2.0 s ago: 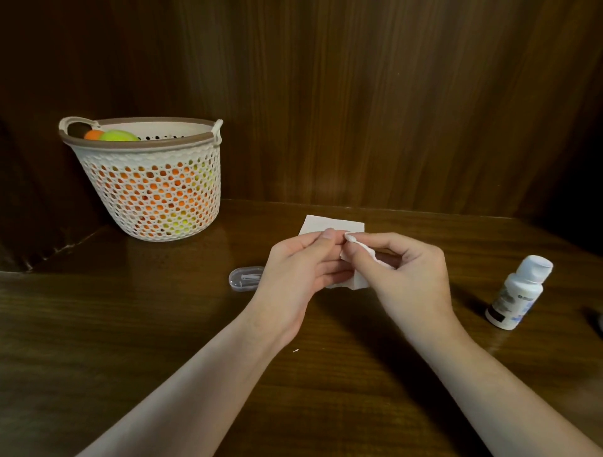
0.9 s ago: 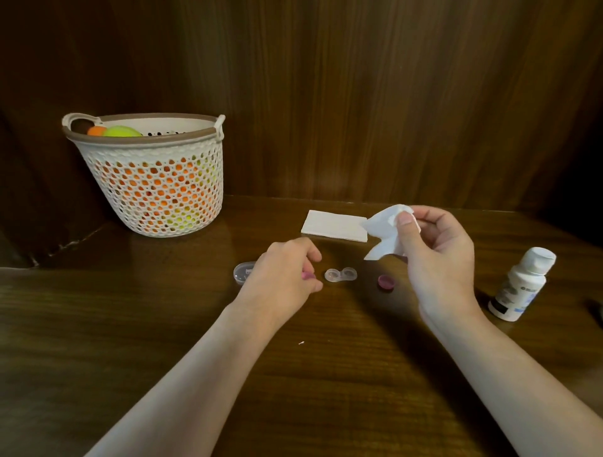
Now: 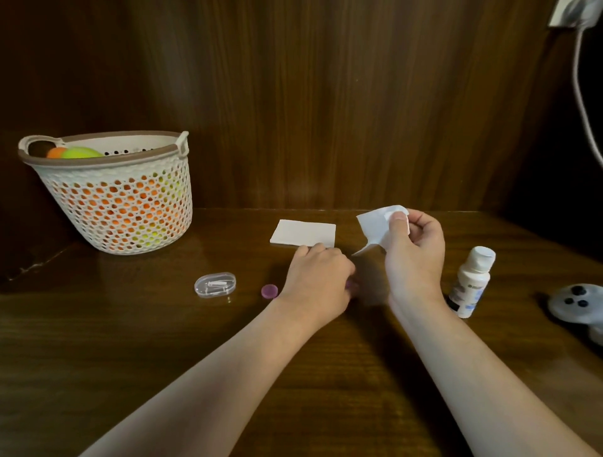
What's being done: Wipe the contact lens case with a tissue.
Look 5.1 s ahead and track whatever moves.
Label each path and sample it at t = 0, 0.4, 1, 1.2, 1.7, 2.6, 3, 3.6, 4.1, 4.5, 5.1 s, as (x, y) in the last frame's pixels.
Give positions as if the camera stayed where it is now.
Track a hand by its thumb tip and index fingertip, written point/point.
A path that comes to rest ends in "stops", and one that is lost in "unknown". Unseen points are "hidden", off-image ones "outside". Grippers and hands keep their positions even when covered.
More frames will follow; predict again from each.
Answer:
crumpled white tissue: (378, 226) (369, 232) (306, 255) (286, 265) (286, 264) (281, 275) (276, 271) (305, 254) (287, 284) (291, 282) (298, 279)
pink lens case cap: (351, 286) (332, 276) (299, 258) (292, 258) (291, 251) (288, 236) (290, 238) (294, 244) (288, 248) (306, 254) (294, 245)
left hand: (356, 277)/(354, 273) (321, 241)/(326, 235) (300, 264)/(303, 246) (300, 264)/(298, 243) (288, 251)/(290, 231) (286, 239)/(287, 226) (296, 246)/(289, 226) (300, 247)/(298, 228) (296, 252)/(288, 234) (306, 255)/(285, 234) (298, 245)/(284, 216)
right hand: (403, 210)/(409, 206) (382, 214)/(386, 210) (327, 237)/(324, 232) (304, 250)/(303, 243) (315, 241)/(300, 236) (312, 242)/(298, 232) (290, 259)/(304, 224) (331, 232)/(327, 211) (305, 252)/(301, 228) (310, 244)/(299, 230) (317, 251)/(309, 235)

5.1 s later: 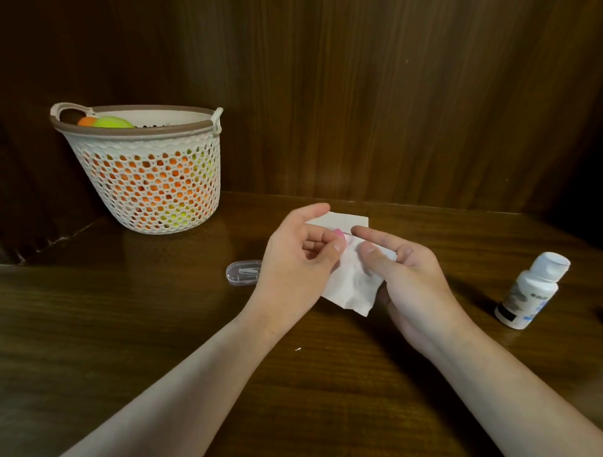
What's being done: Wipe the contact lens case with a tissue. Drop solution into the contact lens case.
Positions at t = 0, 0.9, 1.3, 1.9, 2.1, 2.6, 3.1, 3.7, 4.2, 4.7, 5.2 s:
crumpled white tissue: (355, 275) (327, 231) (329, 225) (407, 237) (420, 259) (440, 265) stops
pink lens case cap: hidden hidden hidden hidden hidden hidden hidden (302, 285) (324, 287) stops
pink lens case cap: (340, 236) hidden hidden (344, 245) (355, 264) (328, 259) (347, 276) (367, 281) (366, 289) stops
clear two-well contact lens case: (341, 277) (341, 277) (341, 277) (341, 277) (341, 277) (343, 280) (354, 336) stops
white flip-top solution bottle: (530, 292) (530, 292) (530, 292) (530, 292) (530, 292) (530, 292) (530, 292) (530, 292) (530, 292) (535, 289) (441, 270)
left hand: (344, 237)/(330, 204) (337, 240)/(337, 238) (342, 239)/(340, 233) (342, 242)/(345, 229) (351, 257)/(359, 249) (327, 251)/(333, 251) (346, 258)/(337, 243) (316, 289)/(315, 261) (337, 285)/(339, 255) (408, 312)/(420, 298) (419, 249)/(411, 214)
right hand: (362, 244)/(354, 227) (345, 250)/(337, 219) (349, 243)/(342, 215) (435, 239)/(448, 202) (428, 268)/(445, 229) (327, 280)/(333, 275) (338, 284)/(346, 244) (353, 289)/(354, 268) (407, 237)/(402, 220) (496, 287)/(567, 278) (404, 254)/(412, 247)

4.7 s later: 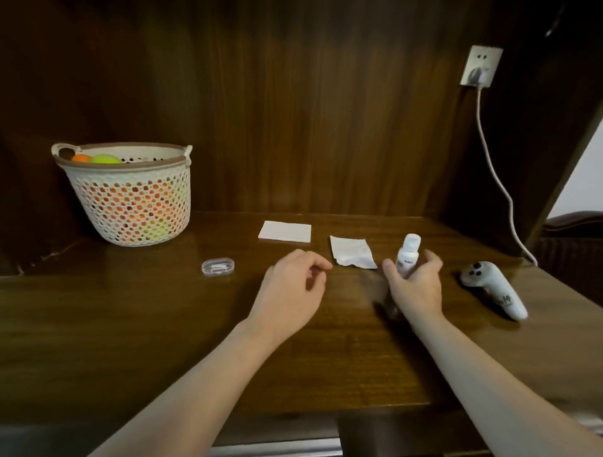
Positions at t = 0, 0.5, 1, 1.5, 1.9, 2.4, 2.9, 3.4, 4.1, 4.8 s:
white flip-top solution bottle: (407, 258) (339, 243) (294, 250) (291, 258) (293, 261) (302, 246) (312, 239) (332, 256) (326, 258) (323, 259)
left hand: (324, 272)/(331, 263) (322, 230)/(319, 211) (282, 228)/(284, 234) (280, 231)/(277, 258) (277, 228)/(277, 257) (271, 218)/(283, 239) (289, 231)/(295, 251) (299, 256)/(307, 265) (293, 269)/(297, 260) (294, 272)/(295, 269)
right hand: (386, 260)/(427, 250) (318, 236)/(325, 233) (271, 248)/(283, 246) (270, 268)/(280, 265) (270, 271)/(281, 269) (279, 257)/(289, 244) (318, 219)/(306, 229) (348, 222)/(330, 233) (339, 226)/(330, 238) (333, 226)/(325, 239)

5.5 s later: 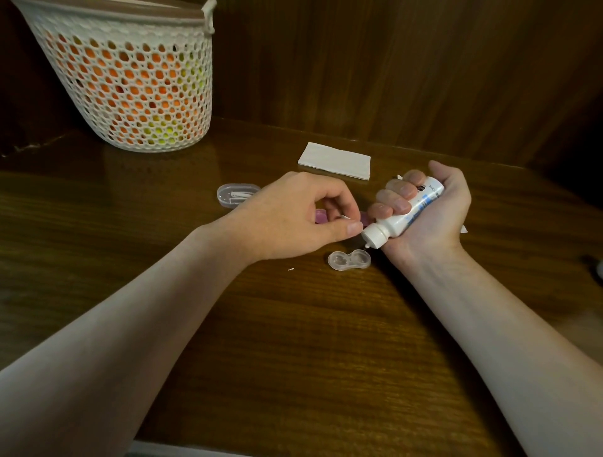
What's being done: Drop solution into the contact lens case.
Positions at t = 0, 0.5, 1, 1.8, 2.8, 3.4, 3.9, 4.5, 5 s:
white flip-top solution bottle: (405, 212) (405, 212) (404, 212) (399, 189) (382, 205) stops
left hand: (353, 226)/(356, 220) (354, 225)/(357, 218) (353, 227)/(356, 219) (342, 196)/(346, 187) (333, 223)/(324, 229) (336, 224)/(327, 229) (311, 185)/(309, 210) (311, 201)/(306, 222) (312, 203)/(308, 223)
right hand: (424, 162)/(413, 182) (424, 161)/(413, 181) (422, 162)/(412, 183) (419, 139)/(409, 154) (394, 155)/(384, 170) (396, 155)/(390, 172) stops

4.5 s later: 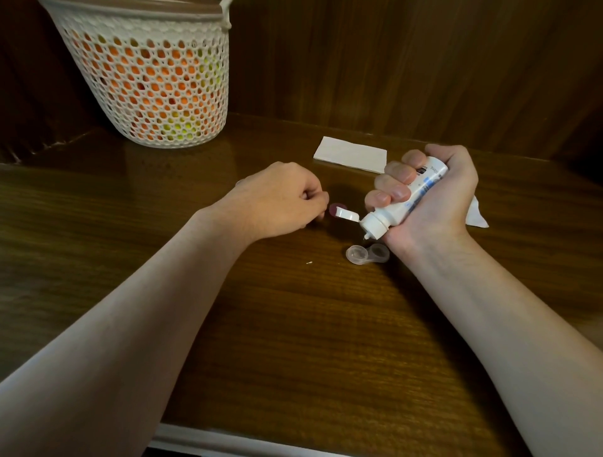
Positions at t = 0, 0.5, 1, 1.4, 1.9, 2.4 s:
white flip-top solution bottle: (406, 197) (405, 197) (404, 198) (401, 199) (400, 200) (457, 171)
left hand: (328, 195)/(323, 216) (329, 197)/(325, 217) (329, 198)/(325, 217) (330, 199)/(324, 218) (329, 199)/(323, 219) (335, 212)/(340, 216)
right hand: (419, 147)/(414, 165) (417, 148)/(412, 166) (415, 149)/(411, 166) (414, 149)/(407, 167) (411, 151)/(405, 168) (488, 121)/(470, 136)

